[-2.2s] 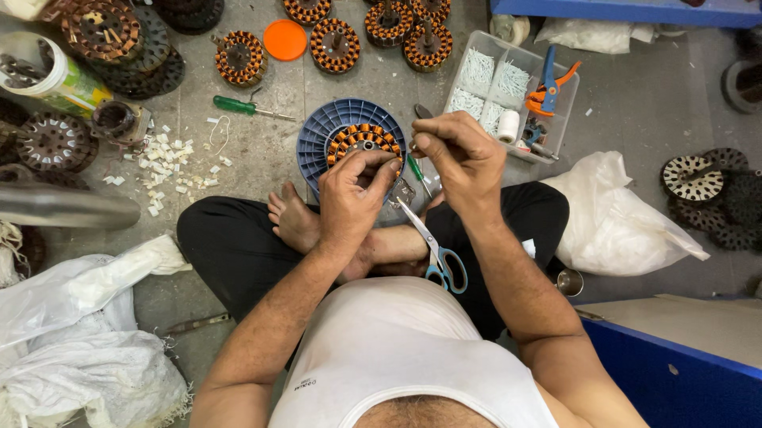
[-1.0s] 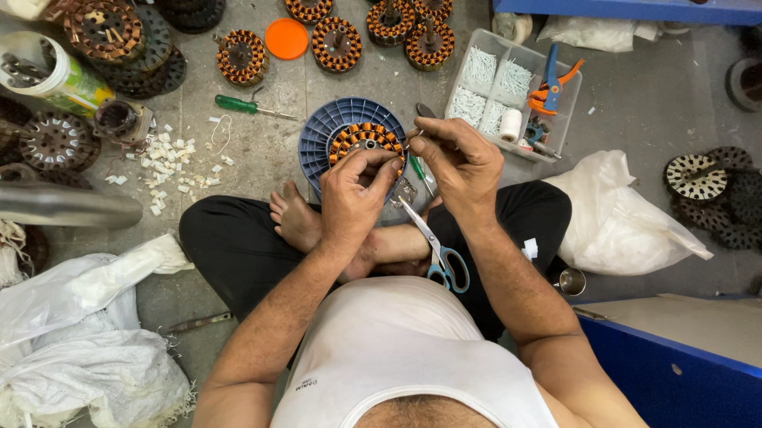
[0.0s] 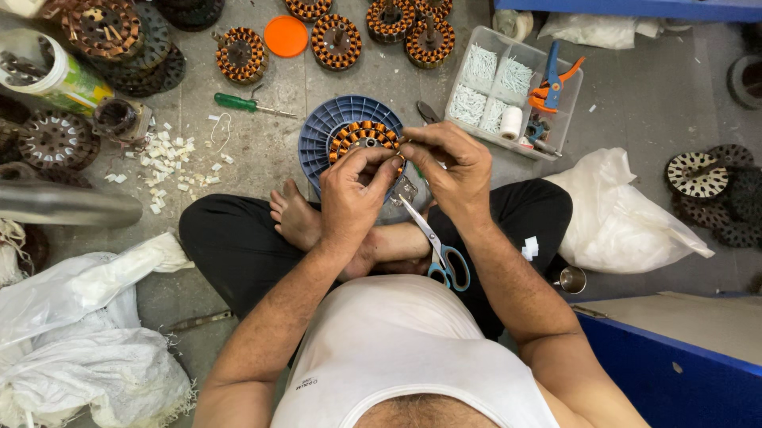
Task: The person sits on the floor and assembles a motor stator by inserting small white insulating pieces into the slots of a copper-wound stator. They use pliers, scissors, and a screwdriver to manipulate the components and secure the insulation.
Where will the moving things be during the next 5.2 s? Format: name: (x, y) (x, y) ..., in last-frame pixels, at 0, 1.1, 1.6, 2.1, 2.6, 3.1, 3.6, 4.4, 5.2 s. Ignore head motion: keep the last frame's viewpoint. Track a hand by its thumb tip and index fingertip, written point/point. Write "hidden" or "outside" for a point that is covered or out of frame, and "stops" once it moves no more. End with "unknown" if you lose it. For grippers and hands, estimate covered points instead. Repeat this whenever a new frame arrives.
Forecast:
left hand: (397, 161)/(394, 154) (390, 166)/(386, 148) (386, 163)/(386, 153) (385, 163)/(385, 153) (386, 155)/(384, 149) (388, 152)/(387, 143) (283, 170)/(277, 160) (295, 174)/(297, 173) (294, 167)/(296, 162)
right hand: (404, 151)/(408, 129) (395, 166)/(407, 113) (378, 176)/(387, 119) (382, 179)/(391, 117) (382, 180)/(401, 109) (380, 176)/(406, 107) (483, 102)/(492, 79) (486, 81)/(486, 73) (496, 65)/(504, 53)

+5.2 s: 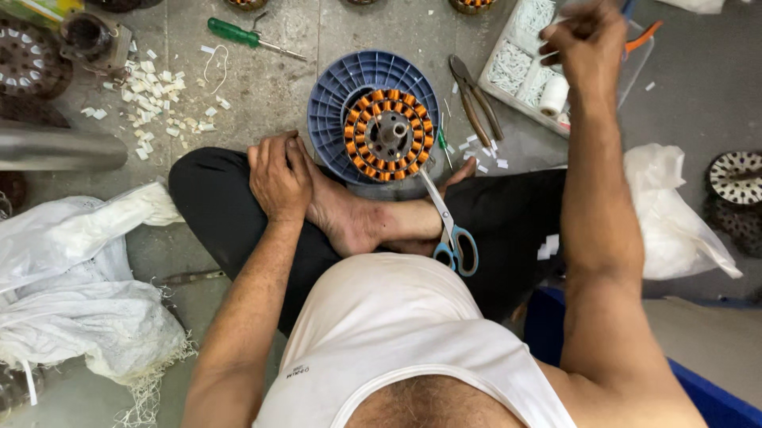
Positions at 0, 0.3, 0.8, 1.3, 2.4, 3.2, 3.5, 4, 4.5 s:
copper-wound motor stator: (388, 134) (388, 134) (388, 134) (374, 130) stops
small white insulating sleeve: hidden (443, 176) hidden hidden (424, 136) (429, 132) (427, 133) (421, 134) hidden
left hand: (292, 140)/(295, 133) (293, 143)/(291, 135) (302, 195)/(296, 181) (366, 202)/(365, 185) (406, 161)/(400, 154) (404, 162)/(399, 153) (405, 163)/(399, 153) (403, 165)/(400, 153) (385, 162)/(394, 133)
right hand: (547, 31)/(561, 15) (458, 163)/(459, 148) (387, 165)/(395, 152) (397, 156)/(406, 153) (430, 143)/(433, 125) (423, 146)/(435, 112) (419, 147)/(430, 114) (417, 149)/(425, 115) (401, 160)/(425, 105)

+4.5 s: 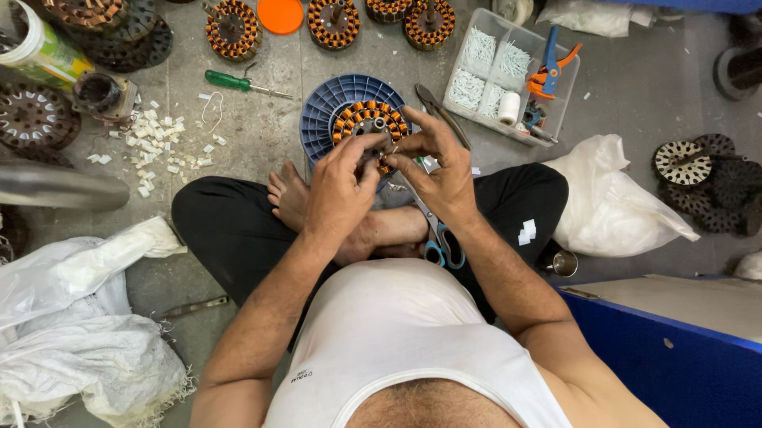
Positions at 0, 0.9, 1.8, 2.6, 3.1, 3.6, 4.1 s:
left hand: (377, 161)/(383, 135) (392, 150)/(391, 140) (374, 192)/(349, 144) (384, 177)/(374, 162) stops
right hand: (391, 160)/(407, 109) (382, 169)/(396, 108) (380, 177)/(384, 163) (385, 161)/(392, 146) (387, 145)/(393, 142) stops

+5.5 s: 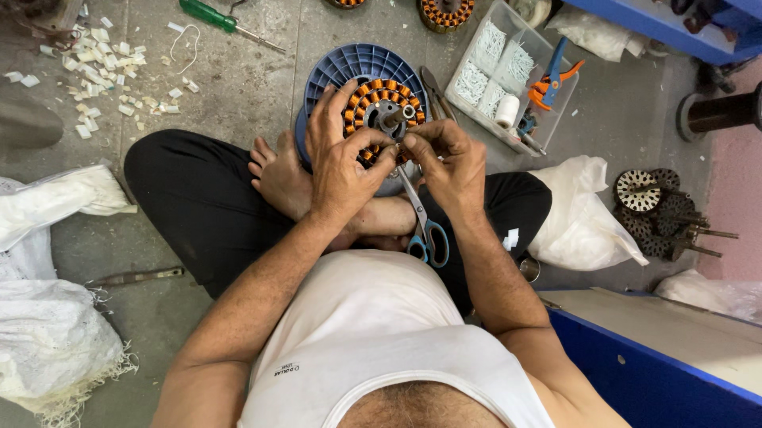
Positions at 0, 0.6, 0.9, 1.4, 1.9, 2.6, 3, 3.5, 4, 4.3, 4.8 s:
right hand: (409, 137)/(414, 133) (403, 153)/(405, 136) (403, 156)/(411, 145) (398, 157)/(403, 146) (400, 153)/(404, 145) (405, 137)/(408, 132) (407, 140)/(412, 136) (409, 137)/(411, 131) (412, 136)/(414, 130) (412, 140)/(416, 132) (412, 156)/(414, 143)

